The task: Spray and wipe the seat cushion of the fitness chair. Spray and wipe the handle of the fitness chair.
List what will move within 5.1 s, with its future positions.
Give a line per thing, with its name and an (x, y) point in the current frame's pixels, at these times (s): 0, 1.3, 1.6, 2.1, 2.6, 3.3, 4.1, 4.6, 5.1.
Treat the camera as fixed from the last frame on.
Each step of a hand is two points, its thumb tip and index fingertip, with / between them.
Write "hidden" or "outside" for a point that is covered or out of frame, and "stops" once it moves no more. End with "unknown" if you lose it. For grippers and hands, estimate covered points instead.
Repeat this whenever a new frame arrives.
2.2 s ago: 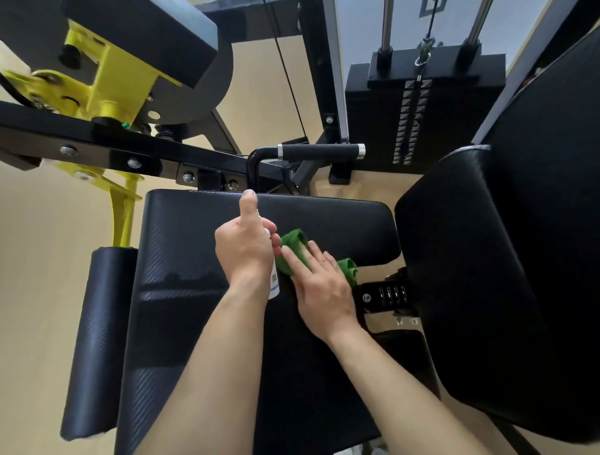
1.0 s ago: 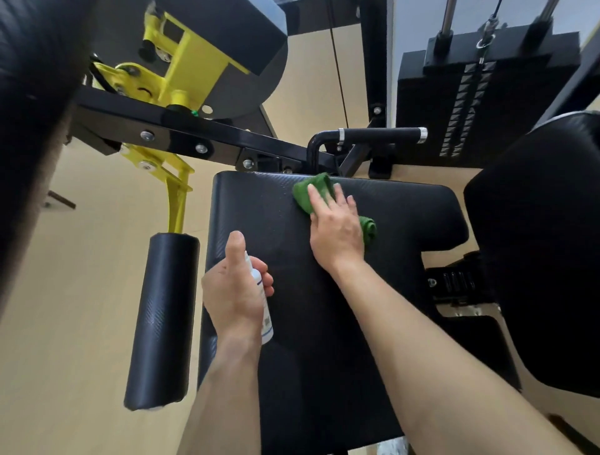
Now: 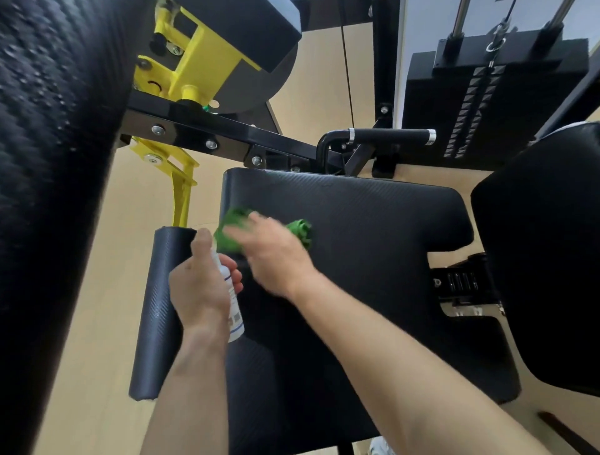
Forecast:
small white spray bottle: (228, 296) (251, 289) (245, 287) (250, 293) (322, 274) (366, 186) (347, 156) (351, 154) (360, 151)
green cleaning cloth: (258, 233) (267, 234) (262, 241) (287, 282) (346, 302) (451, 238) (354, 124) (388, 127) (427, 129)
left hand: (204, 230)/(234, 263) (218, 224)/(254, 259) (213, 220)/(251, 256) (223, 222)/(257, 260) (294, 208)/(324, 244) (365, 125)/(378, 157) (331, 92)/(352, 125) (327, 92)/(350, 122) (338, 89)/(361, 120)
right hand: (252, 249)/(228, 231) (269, 256)/(248, 229) (272, 258)/(236, 247) (304, 298)/(270, 280) (348, 322)/(319, 291) (449, 232)/(454, 198) (342, 142)/(335, 114) (367, 133)/(363, 118) (432, 127)/(446, 112)

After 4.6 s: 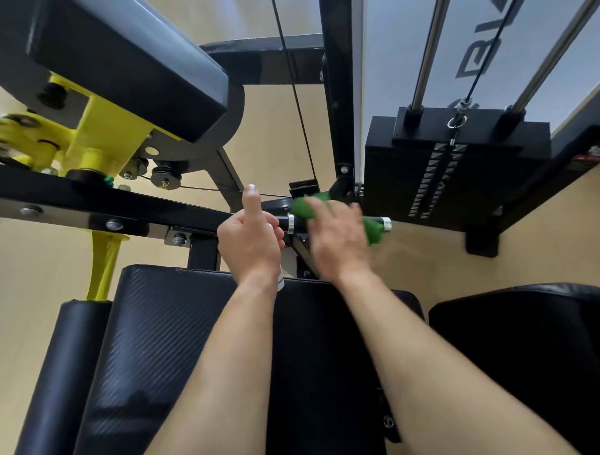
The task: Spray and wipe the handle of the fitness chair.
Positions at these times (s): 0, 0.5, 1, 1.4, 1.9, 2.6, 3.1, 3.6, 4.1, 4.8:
small white spray bottle: (279, 267) (291, 264) (303, 264) (312, 265) (323, 265) (281, 279) (289, 275) hidden hidden hidden
green cleaning cloth: (336, 216) (381, 221) (310, 236) (329, 234) (392, 272) (337, 236) (381, 222) (350, 212) (313, 217) outside
left hand: (250, 187)/(280, 225) (264, 186)/(293, 225) (247, 182)/(277, 224) (259, 183)/(288, 226) (347, 209)/(345, 251) (291, 187)/(306, 235) (278, 181)/(300, 225) (265, 180)/(292, 222) (253, 184)/(285, 228) unknown
right hand: (311, 222)/(307, 202) (386, 221)/(402, 203) (324, 231)/(300, 215) (348, 239)/(335, 222) (417, 267)/(399, 260) (349, 237)/(335, 232) (377, 230)/(398, 210) (347, 211)/(342, 212) (323, 228)/(317, 206) outside

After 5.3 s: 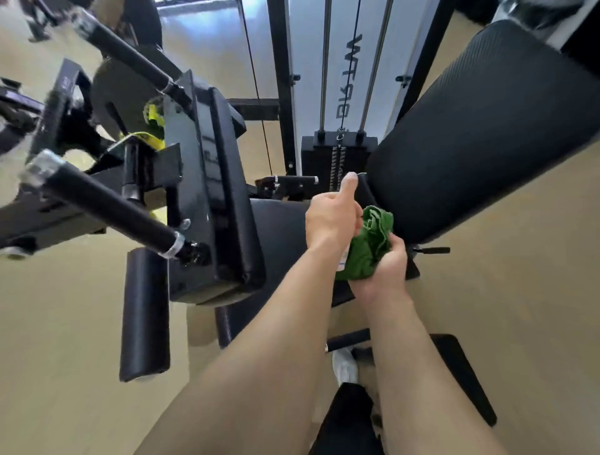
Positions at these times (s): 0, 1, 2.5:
small white spray bottle: (345, 251) outside outside
green cleaning cloth: (367, 243) (154, 269) (142, 248)
left hand: (351, 174)/(363, 215) outside/(19, 316) (5, 213)/(16, 281)
right hand: (384, 231)/(356, 218) (176, 228)/(158, 204) (108, 236)/(154, 197)

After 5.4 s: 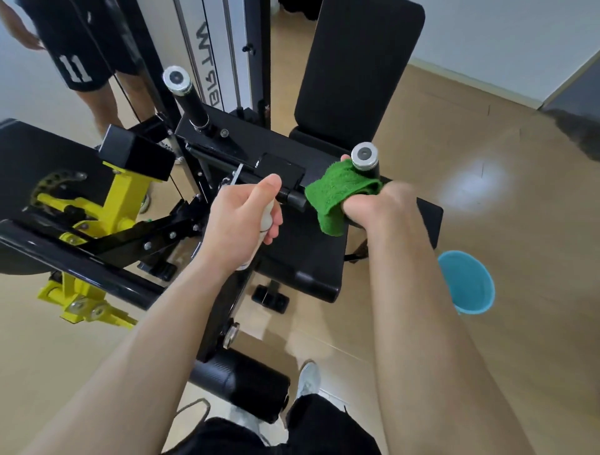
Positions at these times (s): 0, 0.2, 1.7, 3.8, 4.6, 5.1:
small white spray bottle: (261, 227) (229, 212) (109, 125) (114, 120) (84, 119) (24, 205)
green cleaning cloth: hidden (309, 193) (213, 104) (177, 122) (159, 86) (99, 186)
left hand: (274, 176)/(277, 225) (240, 165)/(240, 214) (129, 96)/(115, 131) (126, 87)/(125, 125) (103, 88)/(89, 124) (44, 168)/(35, 212)

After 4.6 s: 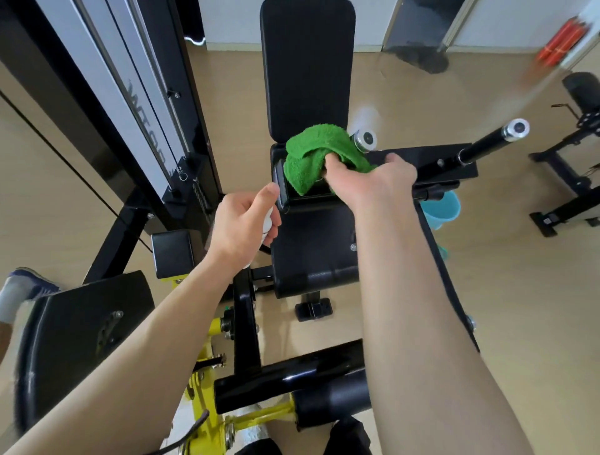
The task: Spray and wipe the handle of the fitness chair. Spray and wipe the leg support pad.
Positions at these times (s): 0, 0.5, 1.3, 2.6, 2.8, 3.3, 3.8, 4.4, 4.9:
small white spray bottle: (266, 225) (359, 323) outside (365, 446) (362, 446) (333, 453) outside (368, 442) (404, 424)
green cleaning cloth: (321, 155) (435, 255) outside (424, 418) (429, 410) (335, 404) (338, 399) (402, 396) (442, 394)
left hand: (273, 183)/(274, 227) (373, 273)/(371, 322) outside (361, 422)/(369, 441) (359, 421)/(367, 441) (328, 433)/(337, 446) (336, 450)/outside (366, 420)/(372, 439) (406, 399)/(410, 417)
right hand: (376, 139)/(365, 155) (467, 265)/(462, 224) outside (422, 409)/(430, 408) (430, 405)/(432, 402) (327, 416)/(318, 404) (331, 404)/(328, 393) (409, 392)/(402, 379) (450, 389)/(447, 382)

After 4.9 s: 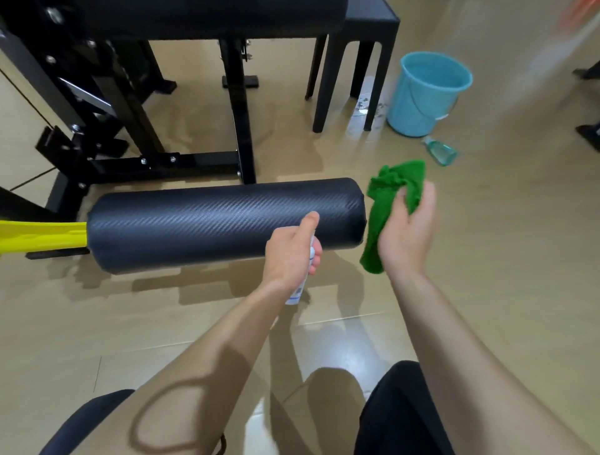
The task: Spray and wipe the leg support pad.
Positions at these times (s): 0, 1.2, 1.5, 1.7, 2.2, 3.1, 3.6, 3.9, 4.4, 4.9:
small white spray bottle: (306, 265) (79, 327) (39, 334) (48, 330) (99, 299) (179, 297) (272, 285) (224, 287) (86, 301) (60, 316)
green cleaning cloth: (389, 208) (137, 225) (134, 236) (152, 229) (160, 240) (258, 271) (333, 258) (312, 239) (139, 236) (94, 233)
left hand: (312, 215)/(319, 254) (72, 275)/(89, 313) (19, 276)/(50, 313) (26, 275)/(60, 310) (83, 244)/(110, 280) (175, 248)/(188, 286) (288, 246)/(285, 282) (235, 236)/(238, 281) (82, 238)/(101, 283) (51, 264)/(80, 303)
right hand: (405, 190)/(401, 179) (141, 218)/(130, 192) (148, 245)/(134, 231) (159, 234)/(155, 216) (179, 244)/(165, 236) (274, 252)/(263, 233) (354, 241)/(351, 222) (329, 227)/(328, 201) (120, 252)/(110, 229) (77, 236)/(71, 221)

